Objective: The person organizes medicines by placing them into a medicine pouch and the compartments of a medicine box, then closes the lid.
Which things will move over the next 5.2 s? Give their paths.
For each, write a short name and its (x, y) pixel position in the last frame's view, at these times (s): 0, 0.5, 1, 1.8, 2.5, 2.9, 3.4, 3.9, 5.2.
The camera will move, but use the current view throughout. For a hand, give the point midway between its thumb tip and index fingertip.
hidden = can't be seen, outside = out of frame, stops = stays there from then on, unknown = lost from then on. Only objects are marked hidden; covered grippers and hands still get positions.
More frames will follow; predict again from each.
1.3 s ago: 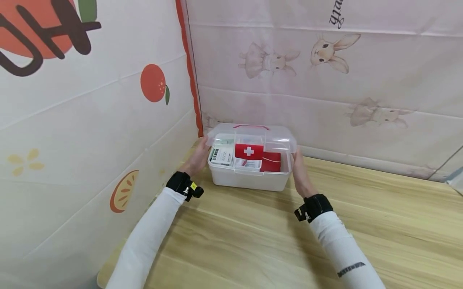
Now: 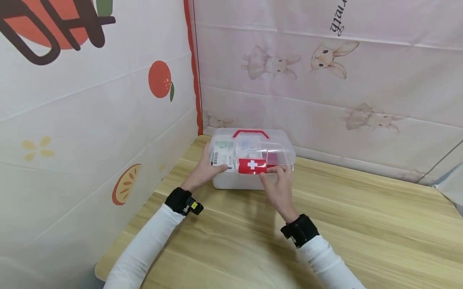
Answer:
plastic first aid box with clear lid: (252, 159) (252, 159) (253, 161) (252, 160) (252, 159) (251, 160) (251, 160) (251, 159) (297, 185)
left hand: (216, 152) (217, 158) (221, 163) (228, 162) (232, 163) (236, 163) (230, 164) (224, 161) (262, 184)
right hand: (260, 174) (262, 176) (278, 170) (282, 157) (275, 163) (274, 164) (272, 166) (274, 165) (323, 202)

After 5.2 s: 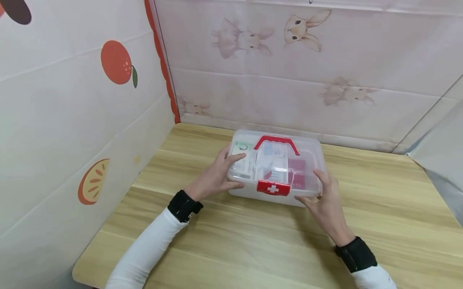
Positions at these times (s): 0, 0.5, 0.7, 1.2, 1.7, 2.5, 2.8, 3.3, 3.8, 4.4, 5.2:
left hand: (241, 169) (247, 173) (256, 176) stops
right hand: (302, 182) (296, 185) (290, 184) (286, 182) (285, 181) (286, 179) (286, 179) (287, 179) (286, 181) (288, 183) (296, 182)

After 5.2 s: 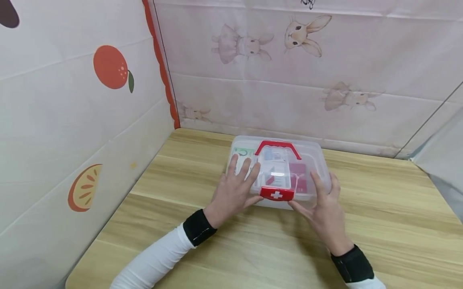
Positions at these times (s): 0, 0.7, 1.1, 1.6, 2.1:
plastic first aid box with clear lid: (277, 173) (259, 155) (254, 147) stops
left hand: (257, 181) (241, 161) (236, 151) stops
right hand: (298, 188) (277, 162) (271, 151) stops

